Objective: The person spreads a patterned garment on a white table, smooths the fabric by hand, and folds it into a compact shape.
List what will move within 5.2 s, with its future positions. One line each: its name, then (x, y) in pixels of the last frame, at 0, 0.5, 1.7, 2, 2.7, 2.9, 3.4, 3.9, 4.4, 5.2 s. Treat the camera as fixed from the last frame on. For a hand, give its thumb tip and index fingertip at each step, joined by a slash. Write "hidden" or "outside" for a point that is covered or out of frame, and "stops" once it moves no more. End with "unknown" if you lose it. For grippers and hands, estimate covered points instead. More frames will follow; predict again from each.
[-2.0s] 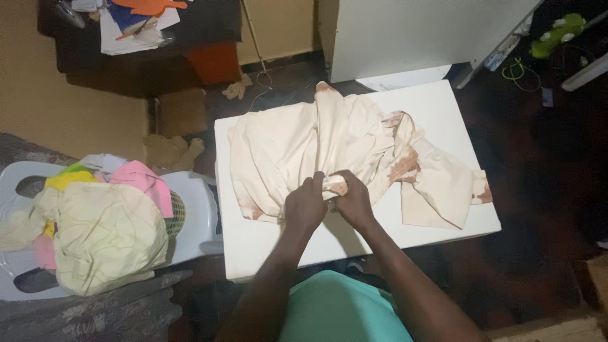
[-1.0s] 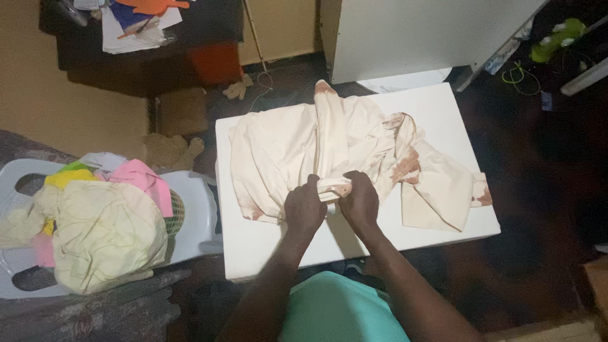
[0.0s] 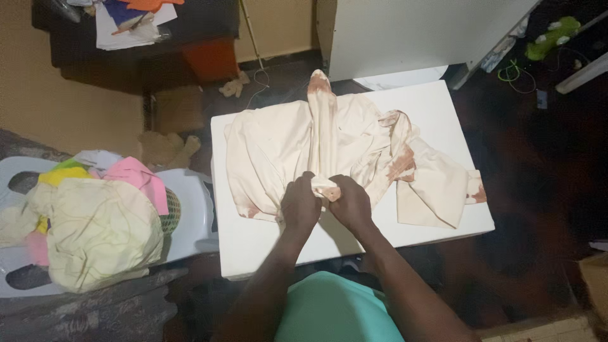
left hand: (314, 197)/(312, 176) (318, 199)/(316, 182) (322, 195)/(320, 182) (320, 199)/(321, 185) (331, 197)/(318, 181) (320, 189)/(310, 176) (327, 190)/(319, 181) (321, 191)/(315, 179) (331, 199)/(324, 179) (322, 196)/(319, 180)
right hand: (326, 197)/(331, 181) (334, 189)/(337, 183) (336, 195)/(337, 182) (338, 186)/(339, 174) (330, 195)/(333, 174) (330, 194)/(332, 182) (328, 191)/(333, 181) (334, 193)/(332, 179) (331, 196)/(333, 182) (328, 191)/(337, 174)

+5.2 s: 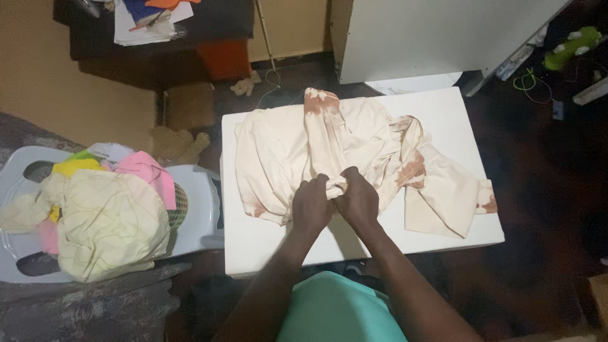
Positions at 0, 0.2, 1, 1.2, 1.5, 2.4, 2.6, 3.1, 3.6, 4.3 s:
right hand: (335, 194)/(345, 176) (329, 198)/(338, 184) (343, 190)/(346, 177) (338, 195)/(338, 179) (335, 193)/(345, 184) (330, 195)/(337, 180) (333, 197)/(341, 186) (327, 195)/(336, 191) (327, 200)/(329, 183) (331, 187)/(337, 179)

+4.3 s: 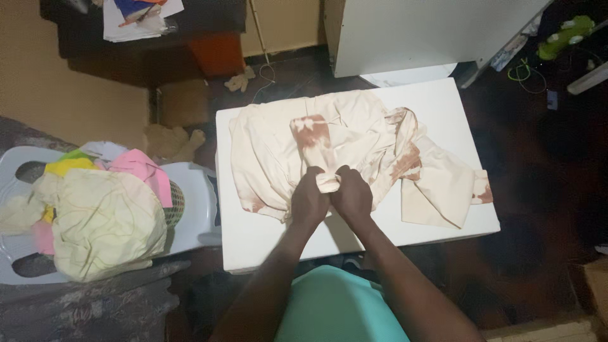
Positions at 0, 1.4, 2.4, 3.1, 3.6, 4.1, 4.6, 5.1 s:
left hand: (328, 183)/(322, 173) (327, 192)/(323, 181) (325, 181)/(316, 179) (323, 190)/(317, 185) (323, 188)/(322, 178) (331, 191)/(319, 183) (325, 189)/(321, 179) (321, 192)/(315, 179)
right hand: (332, 182)/(337, 174) (337, 184)/(352, 177) (330, 189)/(335, 179) (329, 186)/(337, 176) (344, 190)/(349, 171) (332, 196)/(344, 180) (335, 183)/(343, 169) (330, 183)/(345, 173)

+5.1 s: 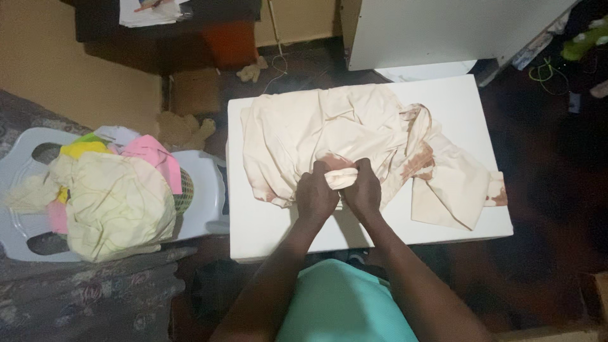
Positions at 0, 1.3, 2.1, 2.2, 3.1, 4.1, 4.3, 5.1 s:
cream shirt with brown patches: (354, 144) (353, 145) (352, 152) (353, 152) (352, 150) (315, 153) (310, 156) (316, 155)
left hand: (329, 187)/(323, 174) (320, 176)/(320, 166) (301, 162)/(314, 163) (304, 163)/(314, 165) (313, 168)/(322, 167) (166, 166)/(168, 160) (184, 208)/(178, 205) (254, 178)/(251, 170)
right hand: (338, 178)/(354, 168) (335, 189)/(333, 187) (325, 184)/(334, 156) (329, 186)/(338, 155) (333, 182)/(333, 190) (566, 167)/(564, 170) (506, 192)/(515, 194) (439, 213)/(448, 195)

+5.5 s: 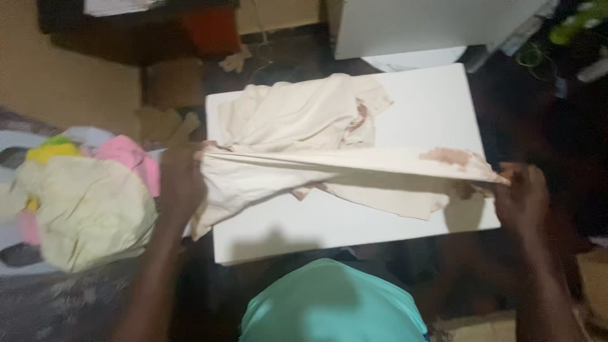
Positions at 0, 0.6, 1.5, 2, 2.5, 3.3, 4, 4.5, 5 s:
cream shirt with brown patches: (299, 147) (305, 165) (320, 170) (319, 168) (316, 161) (307, 159) (305, 159) (311, 163) (281, 26)
left hand: (197, 156)/(197, 150) (252, 227)/(251, 219) (312, 229)/(319, 212) (312, 228)/(319, 210) (292, 223)/(294, 216) (238, 197)/(223, 192) (213, 210)/(222, 214) (233, 177)/(244, 174) (195, 81)/(203, 81)
right hand: (490, 181)/(502, 175) (430, 221)/(432, 218) (448, 236)/(447, 212) (475, 239)/(468, 230) (452, 226)/(466, 219) (461, 224)/(473, 224) (447, 225)/(442, 227) (461, 204)/(443, 203) unknown

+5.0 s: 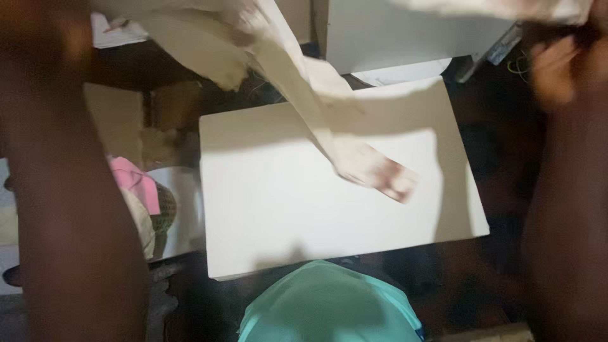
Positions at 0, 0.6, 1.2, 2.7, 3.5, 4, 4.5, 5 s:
cream shirt with brown patches: (252, 38) (236, 191) (237, 176) (239, 164) (227, 79) (228, 160) (226, 166) (221, 156)
left hand: (163, 98)/(174, 97) (220, 232)/(220, 236) (215, 226)/(216, 226) (209, 177)/(212, 173) (70, 65)/(76, 37) (216, 219)/(223, 223) (205, 220)/(212, 224) (234, 190)/(239, 179)

